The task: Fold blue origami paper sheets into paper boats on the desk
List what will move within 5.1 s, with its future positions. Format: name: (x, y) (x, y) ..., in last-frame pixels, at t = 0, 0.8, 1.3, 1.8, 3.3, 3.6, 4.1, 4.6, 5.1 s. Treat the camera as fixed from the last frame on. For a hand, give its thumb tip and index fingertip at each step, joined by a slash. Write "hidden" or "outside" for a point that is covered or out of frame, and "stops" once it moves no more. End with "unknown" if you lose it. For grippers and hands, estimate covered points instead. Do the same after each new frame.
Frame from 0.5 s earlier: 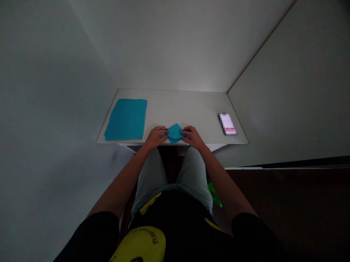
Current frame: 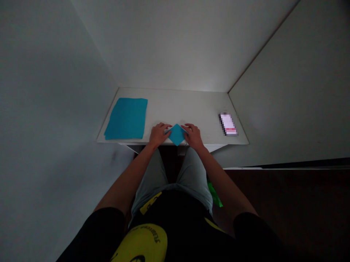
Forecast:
blue origami paper boat: (177, 135) (177, 141) (177, 127) (176, 135) (176, 128) (178, 129) stops
left hand: (170, 131)/(171, 127) (169, 146)/(171, 140) (170, 128)/(170, 127) (167, 138)/(173, 133) (173, 123)/(173, 122) (174, 124)/(174, 124) (174, 123)/(172, 124) stops
right hand: (183, 134)/(180, 127) (184, 144)/(182, 137) (185, 128)/(186, 130) (185, 133)/(182, 133) (181, 128)/(181, 125) (181, 130)/(181, 129) stops

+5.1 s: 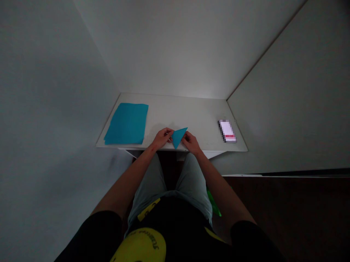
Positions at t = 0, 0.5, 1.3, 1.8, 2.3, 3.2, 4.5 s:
blue origami paper boat: (178, 136) (180, 139) (183, 139) (177, 131) (177, 134) (177, 136) (178, 129)
left hand: (174, 131)/(172, 132) (176, 136)/(176, 134) (178, 143)/(178, 138) (179, 138)/(174, 140) (176, 133)/(173, 135) (176, 135)/(174, 135) (167, 124)/(165, 129)
right hand: (180, 137)/(181, 137) (180, 140)/(180, 137) (182, 135)/(179, 134) (183, 134)/(184, 138) (180, 135)/(182, 137) (181, 134)/(183, 138) (191, 128)/(189, 135)

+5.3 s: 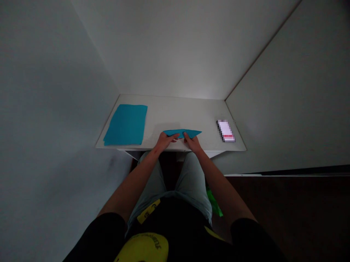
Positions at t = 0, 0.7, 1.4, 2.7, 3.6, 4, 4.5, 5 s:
blue origami paper boat: (182, 134) (177, 135) (174, 138) (217, 110) (221, 113) stops
blue paper sheet: (127, 124) (127, 124) (127, 124) (127, 124) (118, 113) (166, 136) (174, 139) (175, 133)
left hand: (180, 134)/(176, 134) (170, 129)/(166, 135) (170, 130)/(166, 136) (165, 137)/(165, 134) (101, 113)/(100, 116) (149, 145)/(147, 148) (160, 150)/(159, 150) (174, 137)/(172, 128)
right hand: (184, 133)/(184, 141) (185, 139)/(184, 136) (185, 146)/(186, 145) (213, 120)/(214, 116) (188, 134)/(188, 131) (189, 135)/(187, 130) (191, 135)/(186, 132) (198, 129)/(195, 124)

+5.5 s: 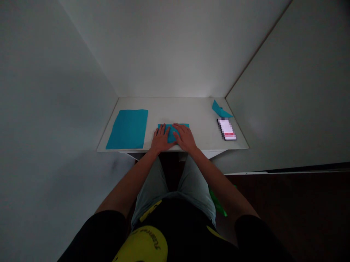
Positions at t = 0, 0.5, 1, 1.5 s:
blue paper sheet: (173, 133) (174, 135) (176, 140) (178, 136)
left hand: (174, 141)/(169, 127) (176, 145)/(167, 127) (163, 150)/(166, 138) (173, 139)/(168, 131)
right hand: (174, 133)/(171, 126) (179, 137)/(178, 129) (187, 154)/(183, 140) (185, 136)/(186, 124)

